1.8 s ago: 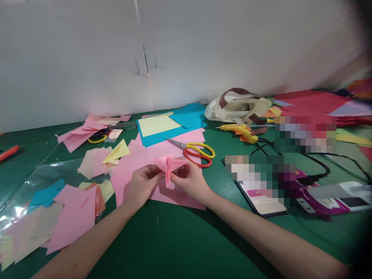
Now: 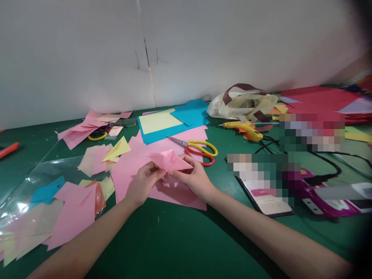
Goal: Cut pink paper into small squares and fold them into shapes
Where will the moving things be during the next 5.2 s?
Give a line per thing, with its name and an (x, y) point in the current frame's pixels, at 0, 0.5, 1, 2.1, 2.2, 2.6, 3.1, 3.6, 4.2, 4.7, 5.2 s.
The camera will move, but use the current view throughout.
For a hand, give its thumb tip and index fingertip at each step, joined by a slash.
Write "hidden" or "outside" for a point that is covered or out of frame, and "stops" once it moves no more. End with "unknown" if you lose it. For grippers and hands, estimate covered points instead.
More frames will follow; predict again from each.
folded pink origami paper: (169, 161) (166, 165) (166, 169) (170, 167) (169, 168) (168, 162) (170, 166) (171, 168) (173, 173) (176, 177) (174, 180)
left hand: (165, 169)/(167, 169) (167, 174)/(165, 169) (163, 177)/(168, 173) (172, 176)/(171, 175) (171, 176)/(171, 173) (167, 171)/(167, 165) (159, 165)/(156, 157) (160, 167)/(158, 158) (167, 171)/(166, 168) (170, 174)/(169, 178) (171, 175)/(167, 183)
right hand: (169, 173)/(174, 166) (170, 172)/(169, 174) (171, 174)/(168, 173) (173, 166)/(179, 163) (172, 166)/(177, 162) (175, 161)/(176, 165) (169, 170)/(174, 165) (174, 164)/(179, 166) (173, 165)/(173, 170) (174, 165)/(173, 170) (172, 166)/(170, 167)

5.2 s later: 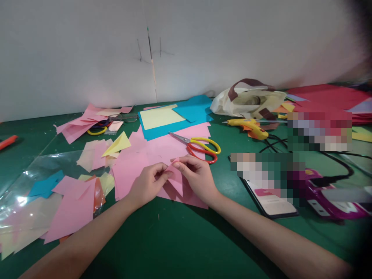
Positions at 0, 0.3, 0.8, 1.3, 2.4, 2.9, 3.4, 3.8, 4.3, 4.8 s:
folded pink origami paper: (176, 177) (174, 184) (181, 189) (167, 163) (164, 166) (165, 166) (165, 166) (167, 167) (168, 167) (170, 172)
left hand: (172, 171)/(168, 180) (172, 172)/(168, 184) (181, 187)/(166, 193) (169, 166)/(168, 169) (168, 169)/(163, 174) (167, 167)/(166, 174) (171, 171)/(167, 171) (168, 166)/(166, 172) (174, 174)/(172, 176) (171, 175)/(170, 182)
right hand: (174, 162)/(172, 164) (171, 167)/(172, 174) (180, 158)/(179, 176) (171, 168)/(172, 169) (174, 166)/(173, 166) (171, 167)/(171, 166) (173, 165)/(175, 168) (177, 160)/(181, 165) (174, 165)/(175, 171) (166, 175)/(165, 173)

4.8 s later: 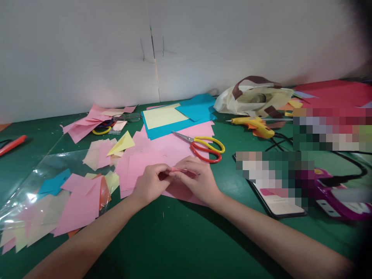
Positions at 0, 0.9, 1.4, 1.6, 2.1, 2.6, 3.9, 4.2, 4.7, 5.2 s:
folded pink origami paper: (174, 170) (167, 163) (167, 164) (167, 163) (168, 163) (169, 166) (171, 167) (171, 162) (173, 168) (169, 162)
left hand: (175, 173)/(174, 181) (174, 168)/(170, 172) (176, 170)/(173, 169) (173, 169)/(173, 166) (167, 159)/(172, 165) (169, 161)/(169, 167) (168, 163)/(169, 166) (167, 164)/(167, 165) (173, 170)/(173, 171) (168, 159)/(162, 156)
right hand: (171, 173)/(170, 171) (180, 164)/(181, 163) (180, 166)/(176, 161) (182, 166)/(176, 167) (178, 169)/(172, 170) (175, 164)/(180, 151) (173, 166)/(181, 176) (175, 164)/(173, 168) (177, 161)/(177, 167) (179, 162)/(175, 152)

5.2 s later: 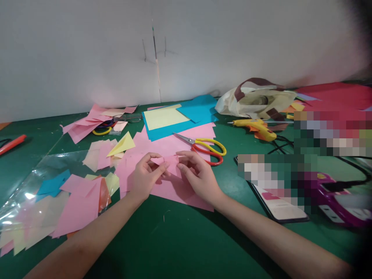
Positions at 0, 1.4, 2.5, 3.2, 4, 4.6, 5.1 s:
folded pink origami paper: (170, 164) (168, 172) (167, 170) (166, 170) (169, 168) stops
right hand: (181, 165)/(176, 154) (178, 175)/(167, 168) (179, 173)/(167, 167) (176, 172)/(169, 167) (175, 171)/(173, 173) (177, 168)/(176, 171) (179, 173)/(170, 176)

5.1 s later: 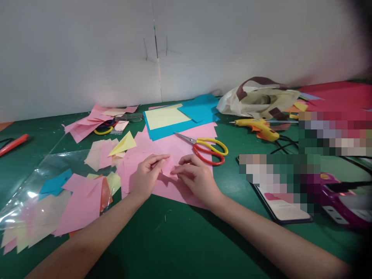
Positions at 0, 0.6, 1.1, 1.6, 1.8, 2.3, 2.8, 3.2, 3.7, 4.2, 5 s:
left hand: (164, 160)/(169, 156) (176, 166)/(174, 158) (178, 171)/(176, 168) (172, 163)/(173, 168) (173, 164)/(174, 167) (179, 172)/(180, 168) (178, 172)/(178, 162) (179, 176)/(181, 165) (178, 174)/(180, 164) (178, 173)/(180, 166) (179, 170)/(181, 172)
right hand: (180, 172)/(172, 175) (181, 165)/(177, 165) (180, 167)/(178, 158) (176, 171)/(174, 164) (175, 171)/(174, 166) (178, 168)/(175, 160) (182, 167)/(178, 170) (181, 168)/(181, 170) (183, 168)/(183, 171) (182, 170)/(186, 171) (182, 168)/(178, 163)

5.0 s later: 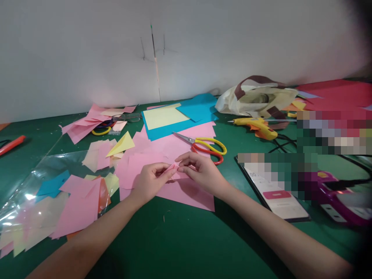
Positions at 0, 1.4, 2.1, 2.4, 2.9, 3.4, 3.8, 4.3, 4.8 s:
left hand: (177, 170)/(179, 172) (171, 166)/(170, 172) (166, 164)/(168, 169) (166, 163)/(168, 168) (170, 165)/(170, 157) (168, 163)/(169, 164) (170, 164)/(168, 158) (167, 161)/(169, 163) (172, 165)/(174, 163)
right hand: (180, 168)/(176, 163) (175, 169)/(176, 175) (173, 172)/(175, 175) (174, 173)/(179, 179) (184, 171)/(177, 176) (172, 181)/(170, 172) (181, 170)/(170, 173) (180, 170)/(168, 172) (178, 170)/(174, 170)

